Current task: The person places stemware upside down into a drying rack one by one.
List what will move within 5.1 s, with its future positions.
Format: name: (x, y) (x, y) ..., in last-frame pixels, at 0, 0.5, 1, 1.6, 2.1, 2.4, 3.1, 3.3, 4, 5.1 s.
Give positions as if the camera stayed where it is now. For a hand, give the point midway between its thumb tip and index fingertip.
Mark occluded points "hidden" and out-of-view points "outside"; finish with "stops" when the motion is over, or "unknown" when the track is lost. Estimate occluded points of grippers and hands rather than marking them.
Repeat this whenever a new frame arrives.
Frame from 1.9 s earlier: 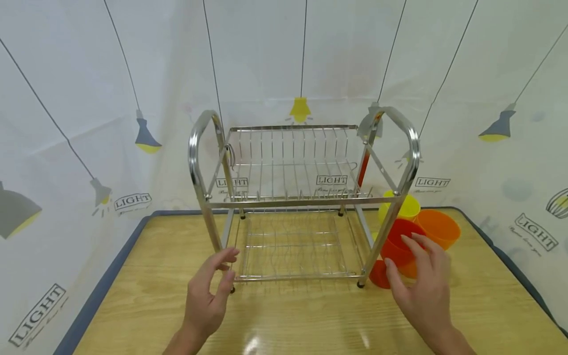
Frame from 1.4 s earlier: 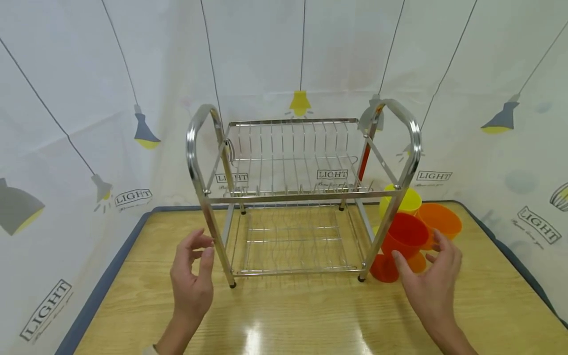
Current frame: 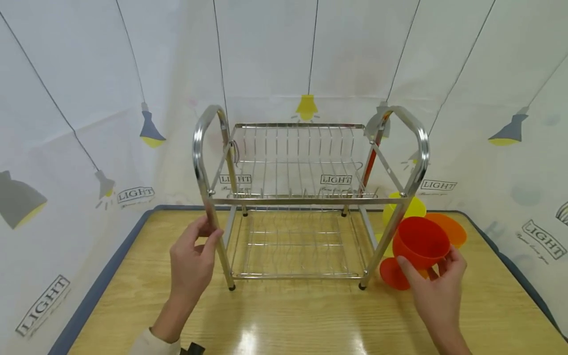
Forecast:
red plastic goblet: (418, 248) (417, 255) (390, 258) (353, 257) (335, 257) (329, 255) (322, 255) (322, 255) (316, 263) (307, 277)
left hand: (225, 223) (225, 223) (224, 222) (224, 224) (225, 225) (225, 225) (222, 226) (214, 230) (258, 237) (288, 246)
right hand: (417, 242) (415, 247) (386, 248) (351, 248) (334, 247) (327, 247) (320, 245) (318, 248) (317, 258) (310, 278)

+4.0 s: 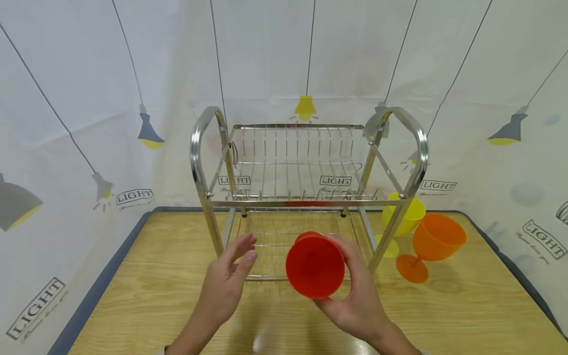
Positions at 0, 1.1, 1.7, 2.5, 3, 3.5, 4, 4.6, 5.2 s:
red plastic goblet: (314, 265) (305, 279) (303, 280) (301, 275) (302, 271) (304, 269) (305, 269) (311, 270) (330, 274)
left hand: (257, 239) (287, 248) (290, 248) (295, 256) (298, 257) (300, 260) (303, 262) (305, 266) (274, 256)
right hand: (316, 260) (309, 280) (308, 286) (312, 270) (310, 262) (307, 260) (305, 257) (310, 259) (327, 266)

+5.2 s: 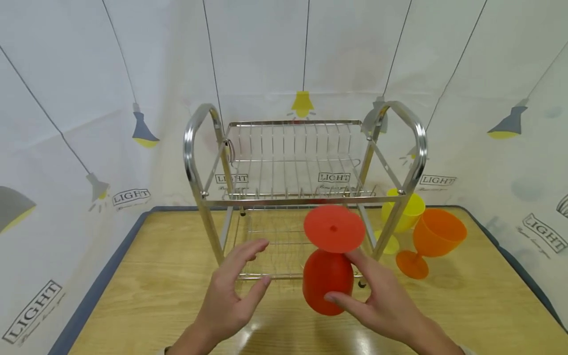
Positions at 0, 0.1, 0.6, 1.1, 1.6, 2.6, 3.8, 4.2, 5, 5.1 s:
red plastic goblet: (328, 272) (330, 271) (344, 247) (356, 211) (372, 153) (349, 138) (341, 149) (343, 147) (345, 152) (345, 152)
left hand: (271, 255) (265, 253) (222, 237) (209, 227) (215, 222) (218, 224) stops
right hand: (325, 264) (327, 264) (347, 234) (365, 195) (376, 140) (347, 126) (339, 144) (342, 139) (350, 140) (351, 143)

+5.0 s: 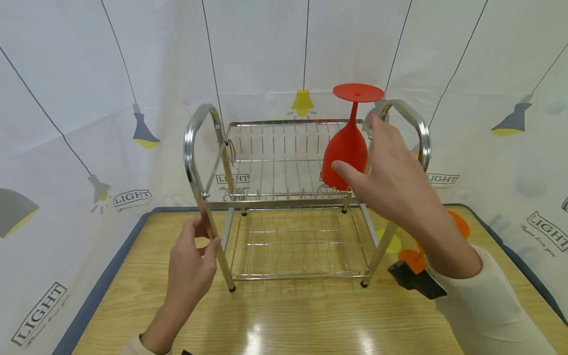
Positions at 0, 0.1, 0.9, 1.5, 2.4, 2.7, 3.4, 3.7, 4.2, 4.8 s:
orange plastic goblet: (460, 226) (460, 226) (460, 226) (460, 226) (460, 226) (460, 226) (460, 226) (460, 226) (460, 226) (438, 232)
right hand: (351, 139) (353, 142) (365, 192) (362, 214) (366, 232) (377, 238) (410, 238) (421, 241) (438, 245) (439, 232)

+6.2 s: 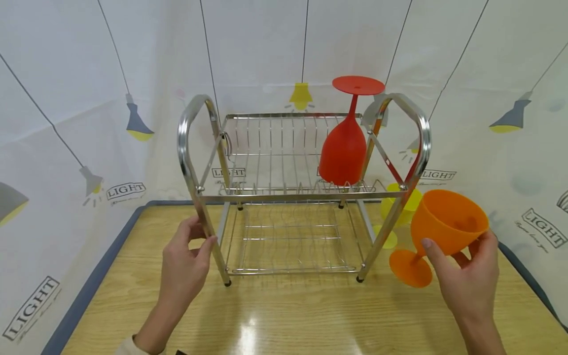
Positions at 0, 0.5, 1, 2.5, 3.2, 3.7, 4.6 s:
orange plastic goblet: (445, 228) (432, 231) (415, 235) (335, 243) (321, 247) (312, 256) (306, 264)
left hand: (216, 227) (217, 227) (217, 226) (209, 231) (258, 237) (275, 233) (291, 236)
right hand: (438, 223) (425, 227) (409, 232) (334, 242) (316, 247) (310, 252) (311, 264)

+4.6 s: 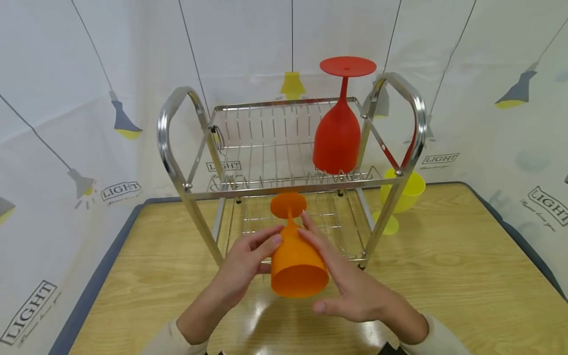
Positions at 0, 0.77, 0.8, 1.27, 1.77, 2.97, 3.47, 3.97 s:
orange plastic goblet: (297, 260) (302, 258) (303, 258) (304, 260) (306, 265) hidden (286, 160) hidden
left hand: (286, 230) (299, 246) (299, 247) (302, 254) (303, 261) (206, 220) (194, 213) unknown
right hand: (306, 258) (306, 246) (306, 246) (303, 252) (304, 259) unknown

